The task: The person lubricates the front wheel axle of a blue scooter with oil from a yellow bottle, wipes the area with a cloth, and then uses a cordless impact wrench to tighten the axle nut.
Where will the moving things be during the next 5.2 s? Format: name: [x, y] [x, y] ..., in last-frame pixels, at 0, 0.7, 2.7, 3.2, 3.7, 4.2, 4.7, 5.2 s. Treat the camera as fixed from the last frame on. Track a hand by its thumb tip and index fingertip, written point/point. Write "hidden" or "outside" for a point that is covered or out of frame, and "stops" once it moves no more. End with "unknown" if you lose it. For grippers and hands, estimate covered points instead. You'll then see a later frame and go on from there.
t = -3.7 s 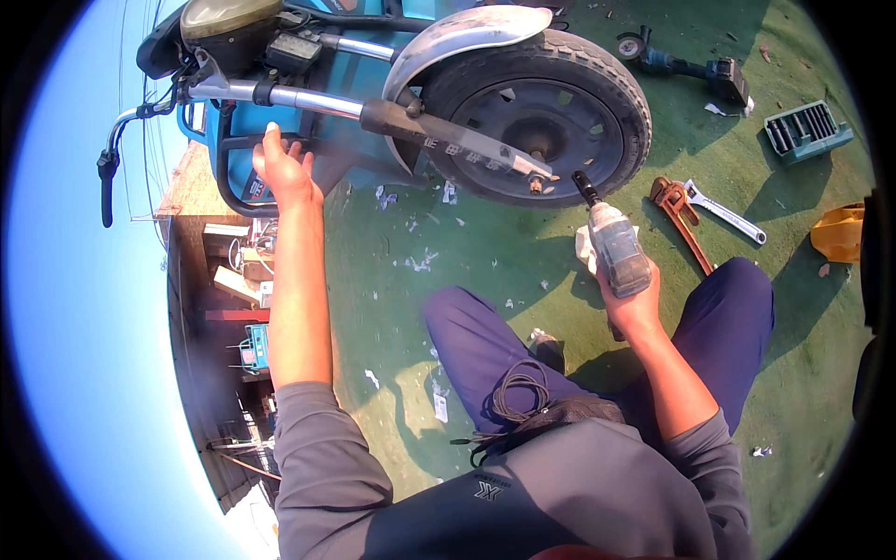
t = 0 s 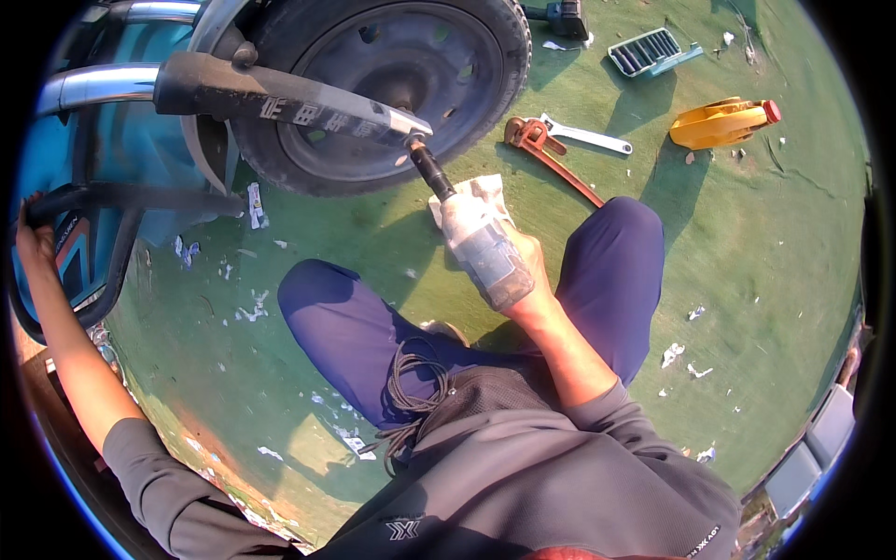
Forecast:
cordless impact wrench: [484, 249] [473, 237] [469, 238] [464, 236] [466, 238] [459, 241] [454, 241] [447, 244]
right hand: [468, 260]/[464, 233] [452, 251]/[453, 221] [452, 248]/[454, 223] [446, 245]/[452, 217] [451, 249]/[447, 222] [447, 241]/[459, 232] [445, 245]/[461, 238] [435, 251]/[452, 239]

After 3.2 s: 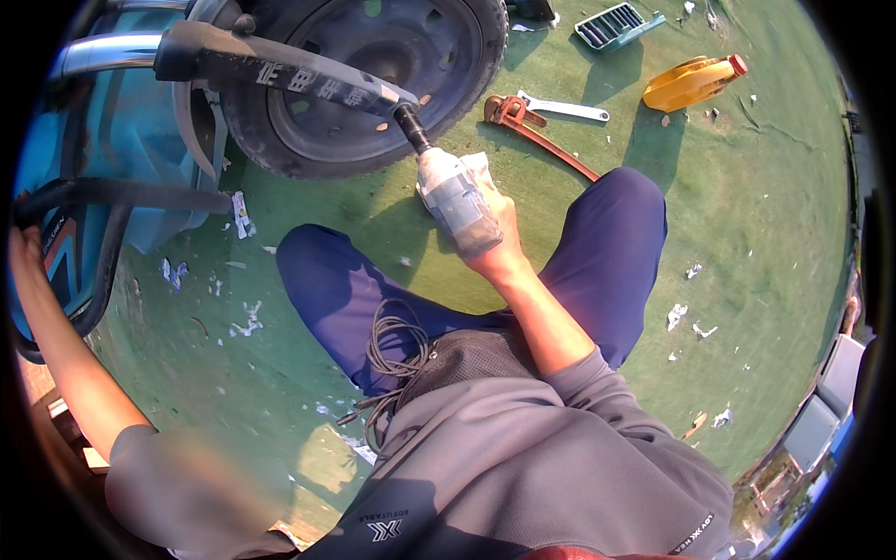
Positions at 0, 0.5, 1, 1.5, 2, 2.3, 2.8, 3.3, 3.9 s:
cordless impact wrench: [459, 204] [461, 205] [455, 209] [451, 209] [443, 214] [436, 219] [434, 237] [447, 232] [456, 219]
right hand: [442, 216]/[445, 187] [447, 219]/[442, 191] [443, 211]/[454, 200] [441, 213]/[457, 206] [432, 221]/[448, 208] [429, 228]/[448, 210] [428, 239]/[443, 218] [438, 236]/[449, 215] [441, 222]/[455, 206]

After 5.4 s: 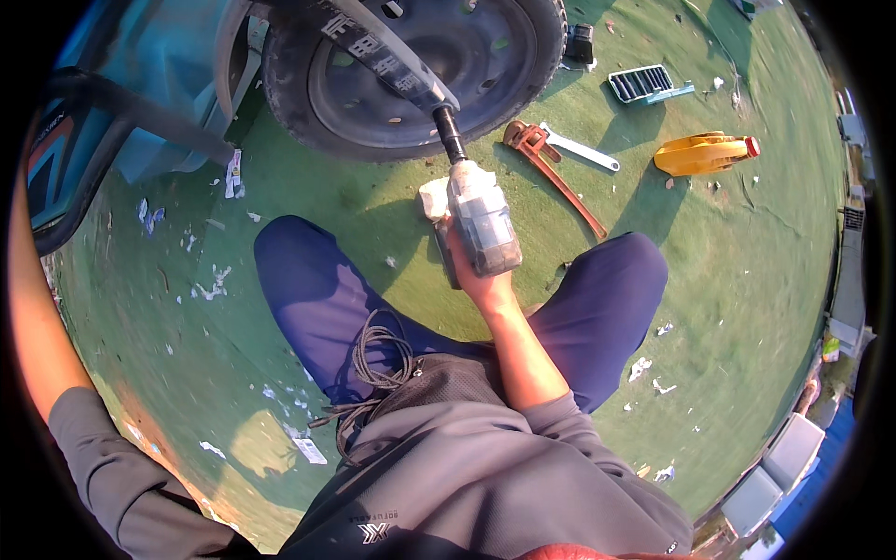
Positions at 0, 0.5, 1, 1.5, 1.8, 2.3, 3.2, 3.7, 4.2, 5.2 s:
cordless impact wrench: [483, 220] [494, 223] [541, 267] [513, 247] [511, 247] [504, 246] [501, 248] [502, 252] [510, 247] [526, 241]
right hand: [453, 235]/[455, 206] [458, 235]/[462, 212] [503, 276]/[511, 261] [480, 258]/[488, 239] [486, 259]/[492, 245] [484, 263]/[490, 252] [482, 262]/[490, 253] [479, 263]/[490, 256] [490, 257]/[499, 251] [490, 249]/[501, 228]

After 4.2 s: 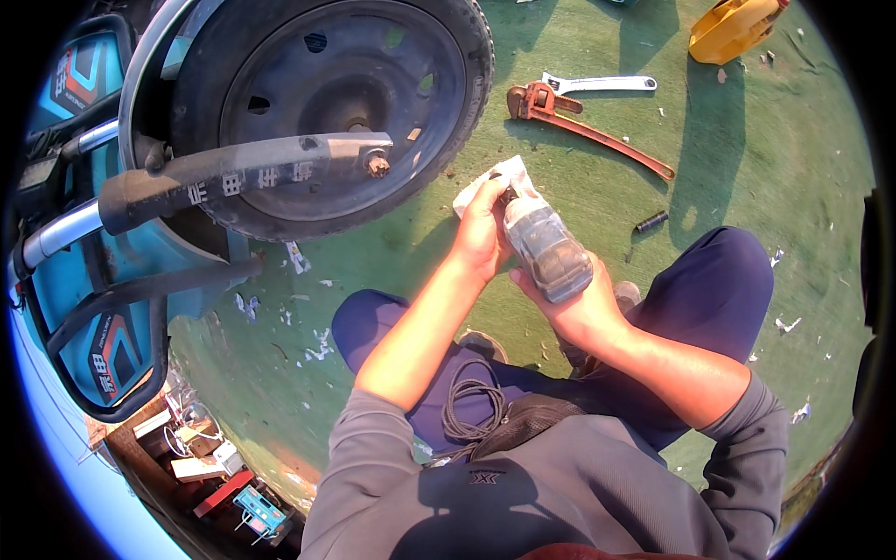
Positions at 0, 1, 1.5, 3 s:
cordless impact wrench: [546, 249] [556, 242] [562, 248] [537, 293]
left hand: [501, 178]/[533, 179] [486, 177]/[513, 179] [473, 183]/[495, 204] [499, 240]/[514, 244]
right hand: [519, 277]/[534, 260] [511, 272]/[519, 240] [536, 270]/[539, 245] [767, 17]/outside

